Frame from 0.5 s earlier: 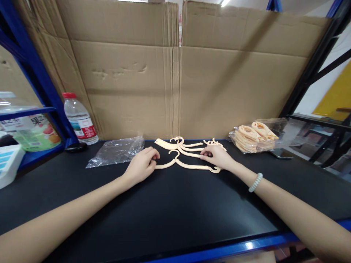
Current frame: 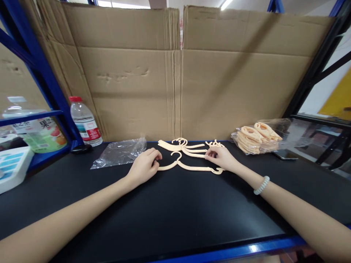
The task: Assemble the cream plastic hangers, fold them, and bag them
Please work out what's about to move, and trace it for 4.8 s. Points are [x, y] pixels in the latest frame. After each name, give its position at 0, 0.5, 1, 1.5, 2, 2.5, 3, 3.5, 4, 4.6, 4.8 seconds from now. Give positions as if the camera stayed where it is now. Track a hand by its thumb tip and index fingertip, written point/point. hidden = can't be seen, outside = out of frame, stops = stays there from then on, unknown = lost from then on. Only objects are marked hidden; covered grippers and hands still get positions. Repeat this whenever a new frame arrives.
cream plastic hanger: [183, 150] [186, 144] [180, 146] [180, 148] [180, 148] [180, 148] [179, 146] [178, 146] [178, 148] stops
cream hooked hanger end piece: hidden hidden hidden hidden [217, 147] [215, 145] [215, 141] [219, 138] [218, 144] stops
left hand: [155, 162]/[160, 161] [155, 159]/[159, 160] [163, 157]/[166, 149] [162, 158]/[164, 159] [162, 158]/[164, 159] stops
right hand: [205, 156]/[207, 158] [211, 148]/[216, 149] [211, 151]/[216, 151] [222, 143]/[223, 143] [221, 152]/[214, 151] [221, 145]/[218, 144] [220, 146]/[220, 143] [212, 149]/[215, 148] [210, 150]/[213, 151] [209, 154]/[214, 155] [209, 155]/[215, 155]

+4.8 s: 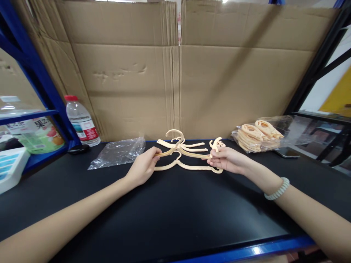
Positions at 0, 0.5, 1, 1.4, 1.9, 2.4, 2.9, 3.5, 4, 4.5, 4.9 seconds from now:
cream plastic hanger: [178, 162] [178, 162] [178, 162] [178, 162] [178, 162] [178, 162] [178, 162] [178, 162] [176, 170] stops
cream plastic hanger: [178, 148] [178, 149] [178, 149] [177, 148] [176, 143] [177, 147] [175, 160] [176, 164] stops
cream hooked hanger end piece: [216, 145] [216, 145] [215, 143] [217, 142] [218, 139] [225, 139] [224, 158] [224, 169] [222, 169] stops
left hand: [158, 157]/[160, 157] [158, 157]/[161, 157] [158, 157]/[161, 158] [158, 157]/[160, 158] [162, 156]/[162, 154] [155, 153]/[153, 156] [155, 167]/[149, 170] [157, 173]/[152, 176] [158, 172]/[155, 172] [159, 171]/[158, 174] [161, 170]/[160, 174]
right hand: [209, 154]/[215, 154] [209, 155]/[216, 155] [206, 154]/[214, 155] [207, 152]/[214, 152] [211, 146]/[212, 143] [224, 138]/[219, 140] [222, 159]/[220, 158] [224, 171]/[228, 169] [214, 172]/[213, 169] [212, 178]/[208, 170] [216, 169]/[214, 169]

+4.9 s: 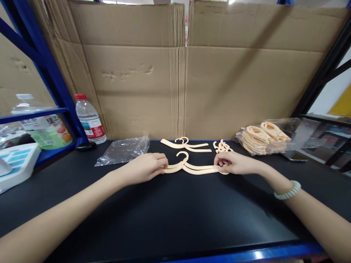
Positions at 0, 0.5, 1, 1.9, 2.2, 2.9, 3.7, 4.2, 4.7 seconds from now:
left hand: [165, 169]/[164, 173] [165, 169]/[165, 171] [165, 167]/[164, 169] [162, 167]/[165, 167] [162, 167]/[164, 168] [154, 155]/[162, 154] [154, 156]/[163, 156] [159, 154]/[164, 154] [159, 157]/[164, 152]
right hand: [220, 170]/[218, 169] [210, 170]/[208, 167] [208, 167]/[207, 166] [207, 167]/[206, 166] [207, 167]/[206, 166] [217, 152]/[216, 157] [225, 145]/[224, 148] [214, 150]/[211, 149] [208, 151]/[208, 153]

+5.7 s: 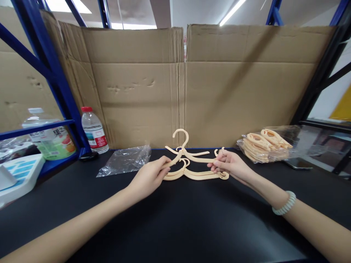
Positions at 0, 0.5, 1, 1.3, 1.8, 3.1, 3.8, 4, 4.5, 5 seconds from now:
cream plastic hanger: [183, 151] [186, 159] [186, 160] [185, 158] [182, 156] [186, 161] [186, 162] [185, 160] [179, 152] [181, 167]
cream hooked hanger end piece: hidden hidden [226, 156] [228, 150] [217, 147] [222, 153] [222, 152] [224, 151] [225, 147] [229, 161]
left hand: [169, 168]/[171, 167] [171, 172]/[173, 173] [170, 173]/[174, 173] [170, 172]/[173, 172] [169, 171]/[171, 171] [169, 173]/[173, 172] [170, 173]/[173, 173] [170, 172]/[173, 172] [166, 167]/[171, 164] [158, 170]/[160, 174]
right hand: [213, 162]/[219, 162] [225, 160]/[221, 158] [222, 159]/[219, 162] [229, 144]/[226, 146] [225, 147]/[223, 150] [216, 160]/[220, 163] [215, 163]/[222, 164] [213, 165]/[222, 164] [218, 155]/[215, 155] [227, 162]/[223, 160]

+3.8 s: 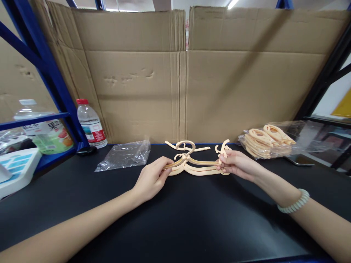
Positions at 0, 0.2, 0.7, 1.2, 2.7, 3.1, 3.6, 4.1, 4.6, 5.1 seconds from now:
cream plastic hanger: [187, 157] [186, 156] [180, 147] [182, 162] [185, 165] stops
cream hooked hanger end piece: [224, 148] [226, 147] [228, 142] [231, 158] [233, 164] stops
left hand: [170, 168]/[173, 168] [170, 168]/[173, 168] [166, 162]/[171, 159] [158, 165]/[159, 169] [186, 196]/[183, 171] [187, 195]/[184, 170] [191, 210]/[202, 193] [191, 209]/[202, 196] stops
right hand: [216, 159]/[224, 160] [214, 161]/[223, 160] [220, 150]/[217, 151] [229, 158]/[224, 156] [206, 175]/[200, 168] [207, 173]/[201, 166] [207, 172]/[200, 165] [207, 172]/[200, 168] stops

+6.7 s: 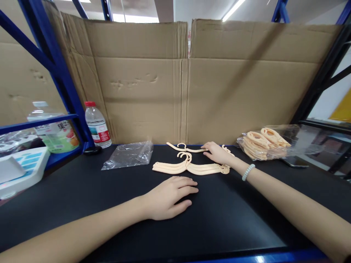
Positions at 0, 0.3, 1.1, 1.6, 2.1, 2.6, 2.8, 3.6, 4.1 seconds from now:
cream plastic hanger: [186, 150] [185, 150] [193, 139] [185, 160] [189, 163] [184, 154] stops
cream hooked hanger end piece: hidden hidden hidden hidden [226, 154] [226, 137] [219, 146] [227, 142] [222, 150]
left hand: [190, 204]/[200, 193] [189, 204]/[200, 195] [155, 162]/[157, 147] [163, 174]/[161, 184] [165, 175]/[161, 186] [164, 172]/[161, 182] [164, 171]/[161, 182] [162, 169]/[162, 176] [161, 169]/[163, 173]
right hand: [204, 153]/[200, 149] [203, 151]/[203, 153] [216, 152]/[220, 154] [224, 145]/[223, 149] [226, 157]/[222, 159] [235, 138]/[232, 136] [227, 145]/[224, 142] [217, 154]/[218, 153] [217, 158]/[222, 161]

